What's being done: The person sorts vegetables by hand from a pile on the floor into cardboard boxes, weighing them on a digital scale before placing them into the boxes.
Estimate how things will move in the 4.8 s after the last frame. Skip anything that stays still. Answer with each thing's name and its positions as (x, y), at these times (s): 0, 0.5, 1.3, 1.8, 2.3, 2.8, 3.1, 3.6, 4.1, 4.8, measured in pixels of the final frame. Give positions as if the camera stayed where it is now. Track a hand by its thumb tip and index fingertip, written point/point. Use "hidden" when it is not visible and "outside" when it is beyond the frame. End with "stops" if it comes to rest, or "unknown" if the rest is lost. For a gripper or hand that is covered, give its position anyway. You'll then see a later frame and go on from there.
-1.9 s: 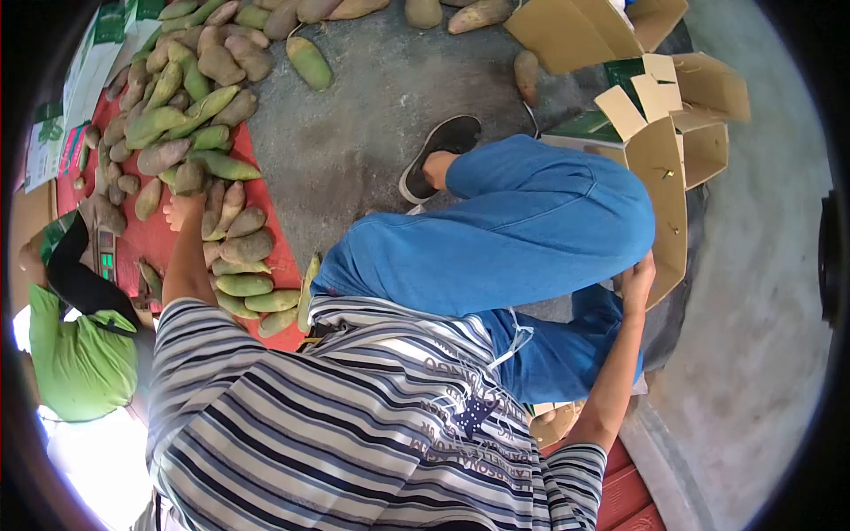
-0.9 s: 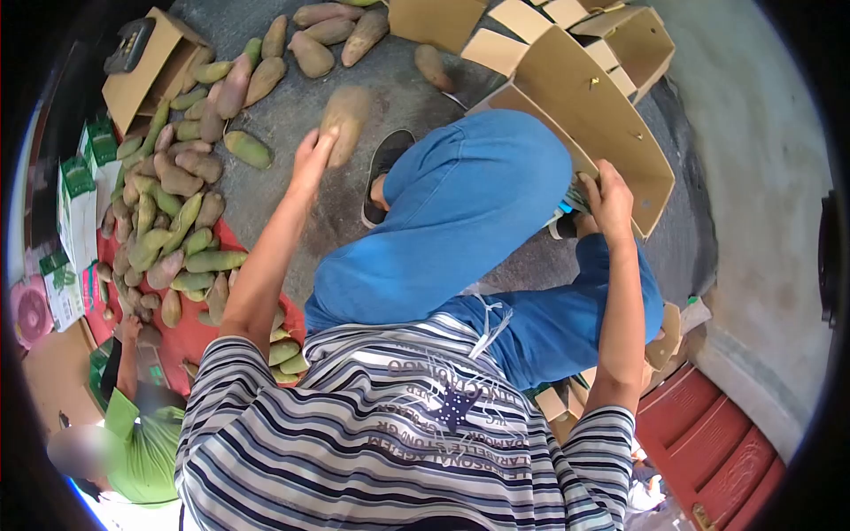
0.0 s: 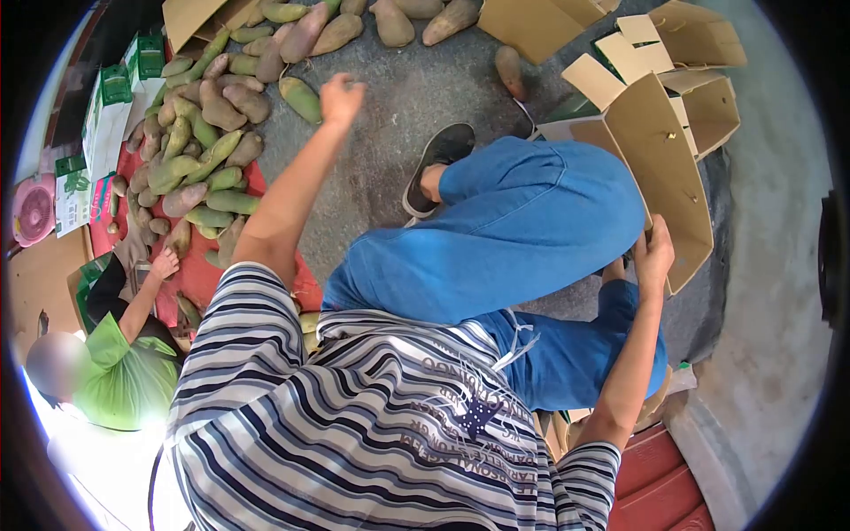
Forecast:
short green root vegetable: (300, 98) (300, 98) (344, 114) (384, 133) (689, 109) hidden hidden hidden hidden hidden
open green-printed cardboard box: (644, 166) (635, 162) (635, 160) (647, 161) (661, 187) (646, 173) (645, 166) (640, 163) (634, 157) (630, 146)
left hand: (358, 84)/(348, 76) (314, 111)/(302, 123) (364, 135)/(343, 141) (396, 131)/(384, 139) (676, 144)/(692, 77) (538, 116)/(538, 90) (424, 166)/(421, 149) (339, 166)/(334, 159) (241, 143)/(237, 136) (236, 154)/(237, 145)

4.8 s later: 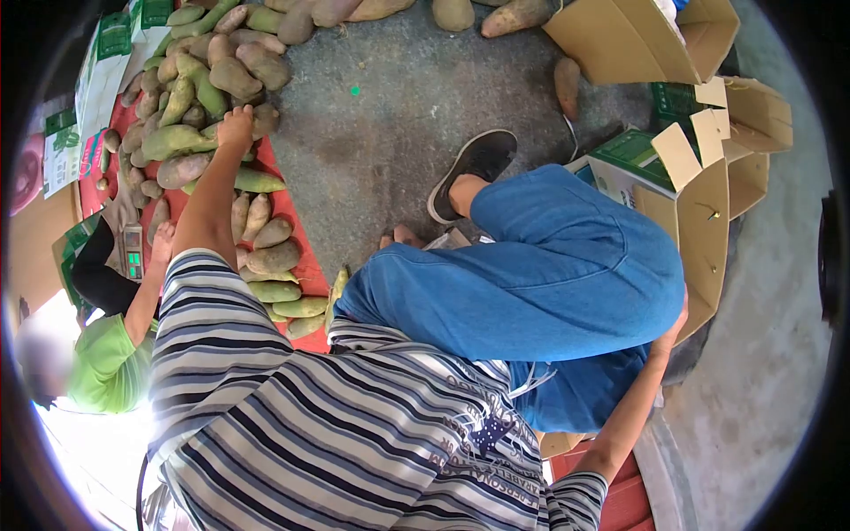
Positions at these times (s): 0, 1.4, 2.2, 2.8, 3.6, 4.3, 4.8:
long green root vegetable: (215, 131) (441, 52) stops
long tapered brown root vegetable: (263, 119) (258, 121) (290, 149) (485, 116) (459, 74) stops
stubby reddish-brown root vegetable: (234, 74) (234, 74) (234, 74) (234, 74) (267, 99) (447, 119) (424, 128)
left hand: (246, 124)/(247, 113) (270, 116)/(268, 105) (312, 158)/(318, 125) (496, 111)/(478, 78) (275, 93)/(241, 85) (370, 86)/(350, 79) (259, 61)/(247, 73)

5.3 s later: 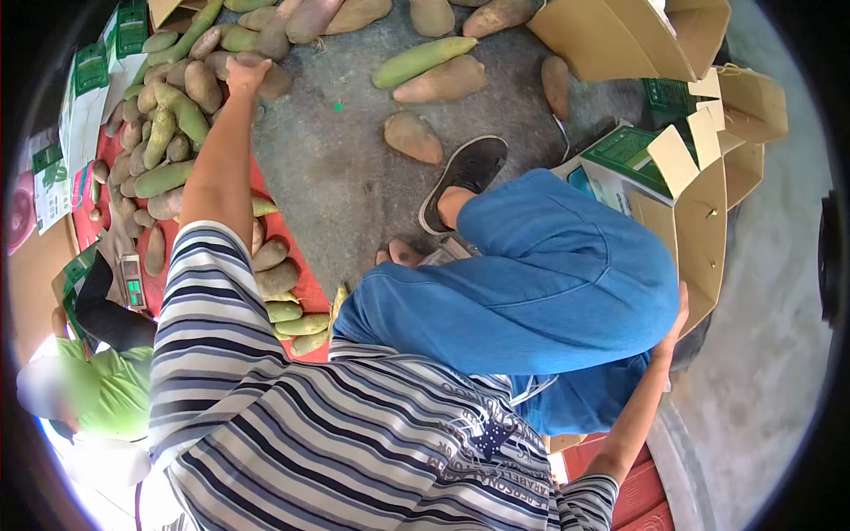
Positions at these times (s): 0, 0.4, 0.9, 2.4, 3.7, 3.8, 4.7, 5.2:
long tapered brown root vegetable: (442, 80) (442, 80) (442, 80) (442, 80) (442, 80) (443, 77) (457, 102) (677, 119)
stubby reddish-brown root vegetable: (413, 137) (413, 137) (413, 137) (583, 105) (648, 200) stops
oval brown root vegetable: (263, 77) (278, 82) (383, 97) (669, 252) (661, 237) stops
open green-printed cardboard box: (671, 212) (670, 222) (673, 234) (676, 261) (671, 239) stops
left hand: (269, 61)/(227, 59) (290, 78)/(267, 63) (369, 95)/(355, 92) (607, 150)/(606, 105) (417, 118)/(406, 91) (424, 110)/(410, 82) (483, 128)/(455, 120) (716, 258)/(738, 203)

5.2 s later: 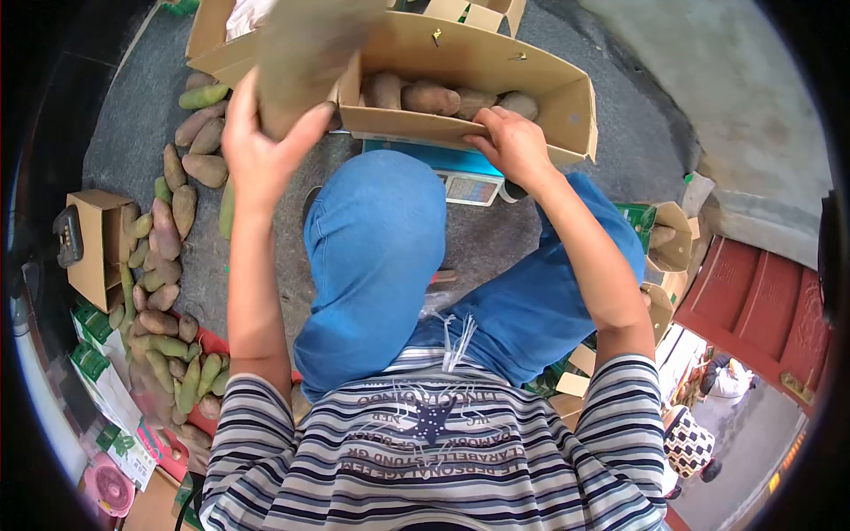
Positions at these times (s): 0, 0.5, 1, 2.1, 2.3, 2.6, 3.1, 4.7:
long green root vegetable: (227, 210) (238, 200) (245, 193) (462, 85) stops
long tapered brown root vegetable: (308, 56) (452, 107) stops
open green-printed cardboard box: (465, 96) (454, 96) (449, 92) (491, 103) (496, 105) (504, 112) stops
left hand: (325, 104)/(285, 61) (242, 152)/(226, 148) (245, 228)/(225, 219) (437, 99)/(440, 61) (436, 109)/(426, 86) (352, 75)/(348, 51) (239, 195)/(233, 196) (175, 116)/(161, 116)
right hand: (472, 138)/(486, 129) (471, 143)/(481, 131) (468, 141)/(479, 129) (473, 147)/(480, 131) (597, 132)/(605, 109) (622, 240)/(625, 231) (484, 370)/(485, 370) (518, 322)/(513, 322)

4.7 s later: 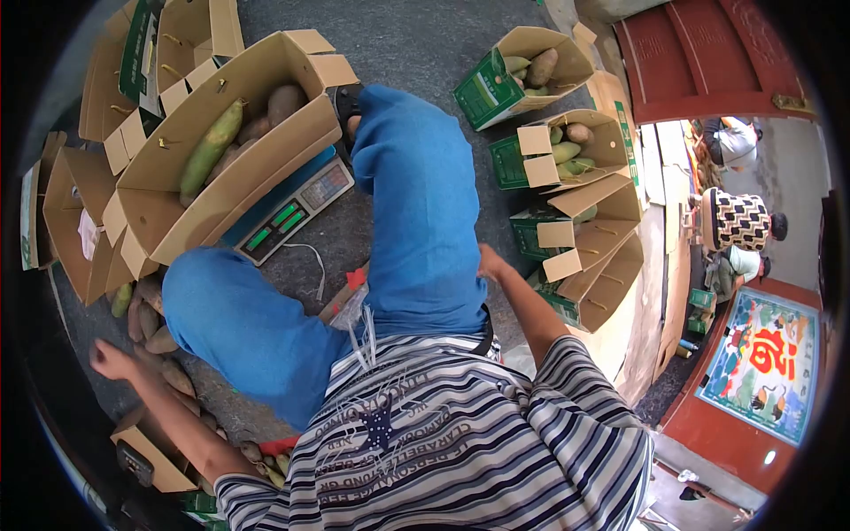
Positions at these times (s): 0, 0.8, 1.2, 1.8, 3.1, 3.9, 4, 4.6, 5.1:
open green-printed cardboard box: (223, 153) (223, 153) (223, 153) (223, 153) (219, 158) (216, 185) (217, 186) (217, 160) (222, 151)
left hand: (107, 340)/(102, 346) (213, 255)/(189, 207) (256, 246)/(243, 197) (256, 255)/(242, 213) (208, 219)/(193, 193) (175, 202)/(156, 183) (167, 200)/(148, 184) (127, 203)/(105, 208) (141, 205)/(137, 208)
right hand: (461, 253)/(459, 255) (491, 131)/(490, 131) (462, 53)/(455, 40) (406, 140)/(403, 126) (367, 148)/(367, 134) (362, 129)/(362, 116) (361, 128)/(360, 115) (437, 186)/(436, 172) (503, 209)/(505, 203)

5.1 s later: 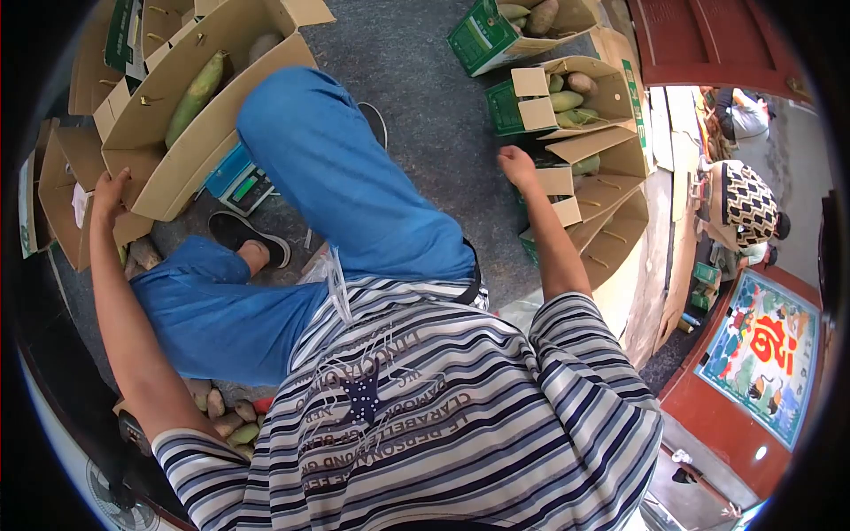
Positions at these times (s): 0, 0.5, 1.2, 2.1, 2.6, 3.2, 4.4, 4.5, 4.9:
long green root vegetable: (194, 98) (194, 98) (194, 98) (281, 12) outside outside hidden hidden hidden
long tapered brown root vegetable: (206, 109) (206, 109) (206, 109) (307, 17) outside outside hidden hidden hidden
open green-printed cardboard box: (206, 106) (206, 109) (202, 100) (299, 5) outside outside stops
open green-printed cardboard box: (170, 24) (170, 24) (170, 24) (170, 24) (170, 24) (170, 24) (170, 29) (175, 26) (189, 3)
left hand: (126, 167)/(123, 172) (129, 173)/(129, 177) (128, 169)/(131, 174) (203, 59)/(210, 64) (377, 16)/(372, 24) (287, 122)/(284, 108) (245, 154)/(238, 134) (238, 154)/(231, 134) (237, 152)/(227, 132)
right hand: (498, 154)/(500, 148) (299, 17)/(313, 7) (285, 20)/(293, 19) outside outside (380, 22)/(388, 20) (179, 37)/(178, 33) (186, 40)/(187, 38) (192, 15)/(199, 6)

